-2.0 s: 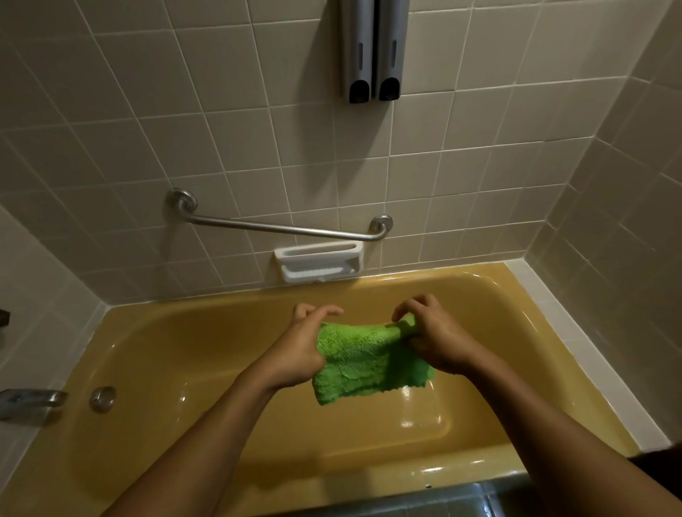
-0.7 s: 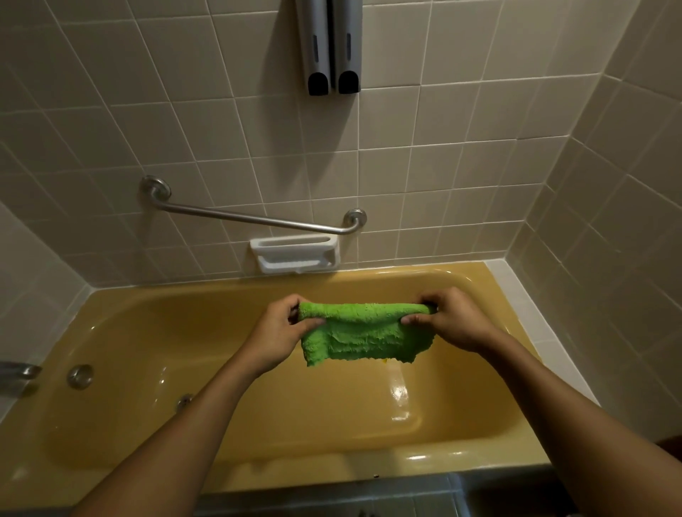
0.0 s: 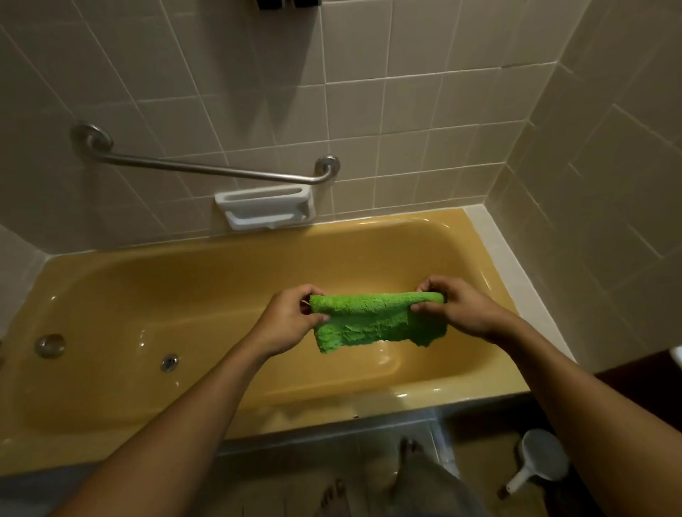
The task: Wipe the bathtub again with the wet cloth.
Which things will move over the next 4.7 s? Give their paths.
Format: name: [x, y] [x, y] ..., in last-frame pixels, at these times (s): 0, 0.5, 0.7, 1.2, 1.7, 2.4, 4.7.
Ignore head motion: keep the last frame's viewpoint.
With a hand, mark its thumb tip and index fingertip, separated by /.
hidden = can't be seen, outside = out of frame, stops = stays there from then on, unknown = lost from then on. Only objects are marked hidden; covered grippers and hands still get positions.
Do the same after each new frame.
green cleaning cloth: [377, 319] [435, 322] [445, 338] [456, 365] [455, 373] [464, 375] [442, 378]
left hand: [324, 320]/[329, 303] [396, 332]/[401, 322] [411, 351]/[416, 342] [416, 372]/[422, 370] [441, 370]/[435, 373] [452, 369]/[434, 375] [366, 381]/[362, 388]
right hand: [415, 304]/[417, 302] [477, 321]/[460, 314] [487, 341]/[469, 335] [482, 366]/[468, 369] [452, 369]/[440, 361] [456, 363]/[446, 364] [430, 378]/[424, 380]

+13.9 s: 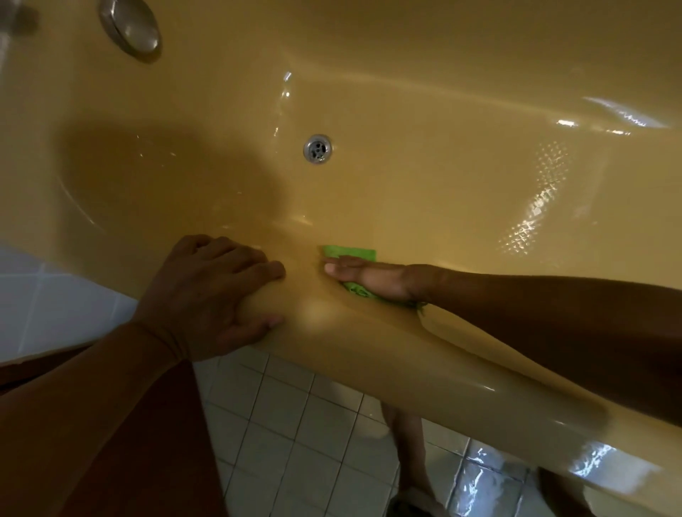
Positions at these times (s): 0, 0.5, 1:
green cleaning cloth: [358, 271] [402, 285] [444, 299]
left hand: [278, 312]/[274, 269] [260, 306]/[259, 266] [253, 302]/[256, 265]

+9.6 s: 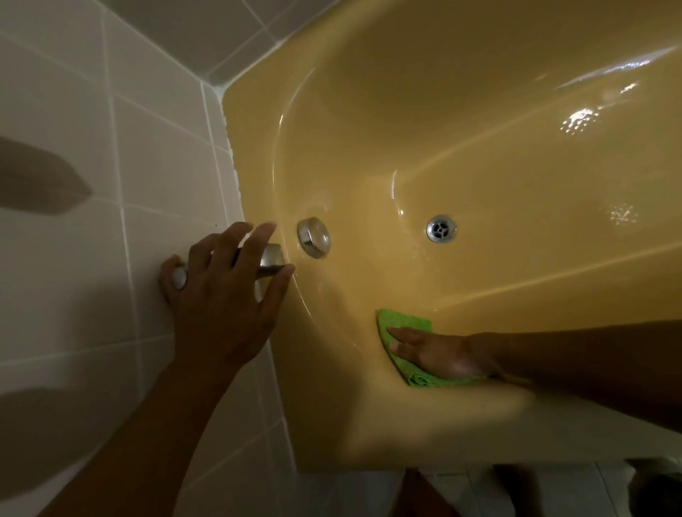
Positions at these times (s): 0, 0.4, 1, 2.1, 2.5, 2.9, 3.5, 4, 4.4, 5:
green cleaning cloth: hidden hidden [358, 330] [334, 277] [366, 281] [401, 312] [353, 281] [392, 319] [357, 294] [396, 298]
left hand: [286, 267]/[263, 226] [282, 265]/[260, 230] [281, 265]/[255, 256] [286, 262]/[249, 262] [286, 260]/[252, 259] [286, 257]/[253, 258] [289, 259]/[253, 262] [291, 258]/[245, 276] [288, 189]/[252, 151] [303, 188]/[271, 124]

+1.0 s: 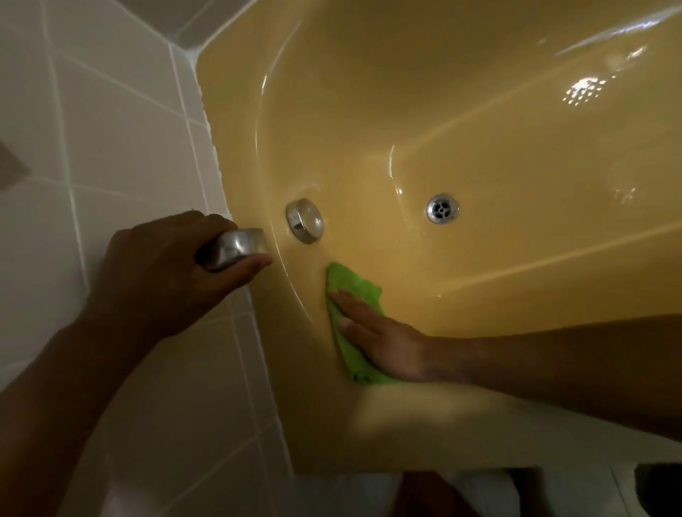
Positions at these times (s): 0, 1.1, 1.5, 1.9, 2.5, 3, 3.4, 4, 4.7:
green cleaning cloth: [356, 322] [329, 263] [364, 267] [403, 299] [350, 267] [393, 306] [354, 281] [396, 284] [385, 256]
left hand: [263, 253]/[236, 243] [270, 250]/[229, 250] [270, 247]/[232, 247] [270, 244]/[234, 246] [273, 246]/[234, 250] [275, 245]/[224, 266] [272, 164]/[229, 120] [292, 165]/[251, 91] [287, 131]/[254, 58]
right hand: [340, 322]/[332, 291] [314, 269]/[318, 246] [343, 266]/[350, 250] [386, 305]/[383, 288] [331, 277]/[333, 249] [371, 311]/[370, 291] [332, 286]/[335, 257] [376, 282]/[377, 274] [370, 268]/[368, 247]

